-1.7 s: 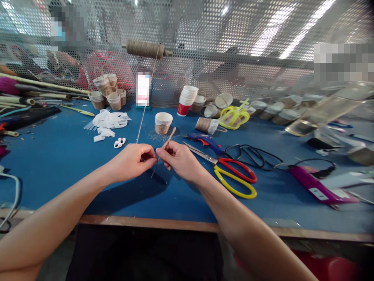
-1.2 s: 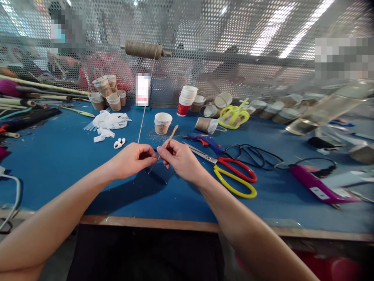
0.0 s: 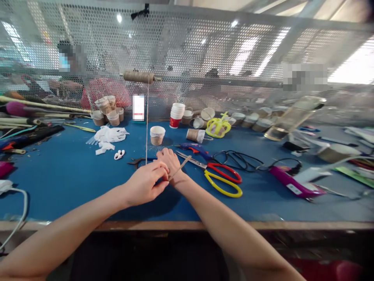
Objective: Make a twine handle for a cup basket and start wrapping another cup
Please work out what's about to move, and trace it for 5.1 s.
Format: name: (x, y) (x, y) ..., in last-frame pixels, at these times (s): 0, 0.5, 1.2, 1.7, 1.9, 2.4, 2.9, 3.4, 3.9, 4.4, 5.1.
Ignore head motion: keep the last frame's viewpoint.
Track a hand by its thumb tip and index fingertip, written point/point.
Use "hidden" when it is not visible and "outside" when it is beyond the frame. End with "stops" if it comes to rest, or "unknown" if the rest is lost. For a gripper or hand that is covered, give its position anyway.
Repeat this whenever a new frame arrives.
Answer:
twine-wrapped wire handle: (174, 174) (166, 162) (174, 170) (176, 172) (173, 168) (178, 178) (157, 154) (157, 155) (158, 154) (157, 154) (155, 155)
strand of jute twine: (147, 134) (144, 132) (147, 133) (148, 131) (146, 129) (151, 131) (148, 125) (148, 123) stops
left hand: (168, 184)/(169, 187) (165, 176)/(166, 178) (166, 179)/(167, 181) (169, 184)/(170, 186) (169, 180)/(170, 183) (170, 189)/(170, 190) (157, 163)/(149, 168) (153, 160)/(152, 164) (152, 158)/(151, 162) (152, 157)/(151, 161) (152, 158)/(151, 157)
right hand: (157, 158)/(157, 159) (161, 154)/(159, 154) (160, 157)/(158, 160) (160, 159)/(159, 159) (158, 159)/(157, 160) (155, 160)/(155, 160) (149, 157)/(153, 160) (153, 151)/(156, 158) (155, 149)/(158, 157) stops

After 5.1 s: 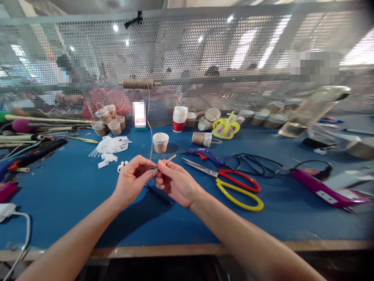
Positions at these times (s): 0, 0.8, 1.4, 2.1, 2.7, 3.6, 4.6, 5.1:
twine-wrapped wire handle: (159, 168) (155, 165) (154, 169) (154, 168) (155, 176) stops
left hand: (156, 170)/(154, 170) (151, 162)/(147, 165) (148, 163)/(146, 165) (152, 165)/(148, 168) stops
right hand: (158, 161)/(161, 169) (156, 168)/(157, 174) (154, 170)/(155, 179) (155, 170)/(156, 176) (152, 173)/(151, 183) (152, 171)/(153, 177) (153, 169)/(155, 176) (151, 173)/(155, 175)

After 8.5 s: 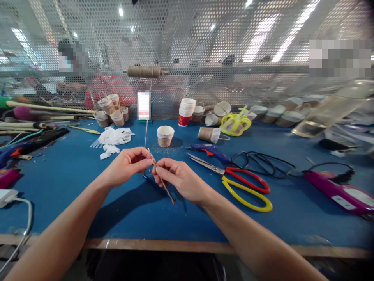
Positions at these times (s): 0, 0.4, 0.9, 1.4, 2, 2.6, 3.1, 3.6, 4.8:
twine-wrapped wire handle: (161, 177) (160, 169) (162, 177) (162, 174) (161, 179) (161, 170) (161, 177) (163, 175) (161, 179)

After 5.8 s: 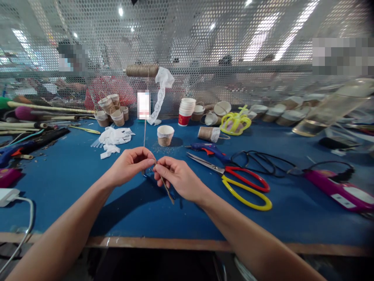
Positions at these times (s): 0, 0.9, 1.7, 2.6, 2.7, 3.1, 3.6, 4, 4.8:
twine-wrapped wire handle: (162, 179) (163, 177) (164, 183) (175, 205) (172, 207) (172, 191) (173, 194) (168, 205) (170, 179)
strand of jute twine: (145, 123) (146, 123) (144, 125) (154, 138) (150, 137) (147, 137) (147, 137) (145, 135) (144, 129)
white lace strip: (161, 94) (161, 94) (161, 94) (161, 94) (161, 94) (162, 98) (173, 100) (164, 123) (164, 123)
left hand: (155, 161)/(153, 163) (157, 160)/(153, 164) (160, 162)/(156, 165) (174, 207)/(174, 203) (172, 206)/(172, 200) (170, 201)/(173, 195) (169, 201)/(172, 196) (169, 198)/(168, 194) (160, 160)/(158, 162)
right hand: (155, 166)/(155, 173) (154, 166)/(158, 168) (154, 164)/(159, 170) (160, 157)/(163, 166) (164, 129)/(163, 136) (169, 82)/(170, 79) (179, 89)/(181, 87) (169, 112)/(169, 111) (158, 166)/(164, 167)

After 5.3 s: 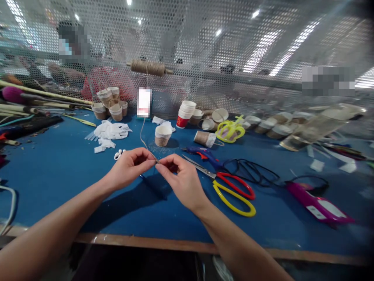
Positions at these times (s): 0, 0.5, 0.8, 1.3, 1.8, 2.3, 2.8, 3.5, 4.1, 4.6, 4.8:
twine-wrapped wire handle: (161, 166) (162, 174) (164, 180) (163, 179) (160, 184) (160, 187) (152, 184) (161, 166) (154, 164) (144, 165) (144, 164)
strand of jute twine: (143, 125) (142, 126) (142, 126) (142, 125) (143, 125) (142, 124) (141, 124) (140, 124) (150, 127) (149, 126) (147, 126)
left hand: (156, 160)/(153, 163) (155, 161)/(152, 164) (155, 161)/(152, 164) (154, 161)/(152, 163) (156, 162)/(152, 165) (154, 163)/(151, 165) (157, 165)/(154, 168) (156, 163)/(147, 154) (161, 164)/(153, 172) (155, 166)/(150, 170) (155, 163)/(149, 168)
right hand: (156, 164)/(159, 166) (156, 166)/(155, 171) (154, 166)/(154, 171) (155, 165)/(155, 170) (152, 168)/(156, 171) (152, 169)/(154, 174) (152, 165)/(157, 166) (158, 161)/(162, 164) (157, 161)/(159, 167) (204, 157)/(206, 158) (205, 158)/(206, 158)

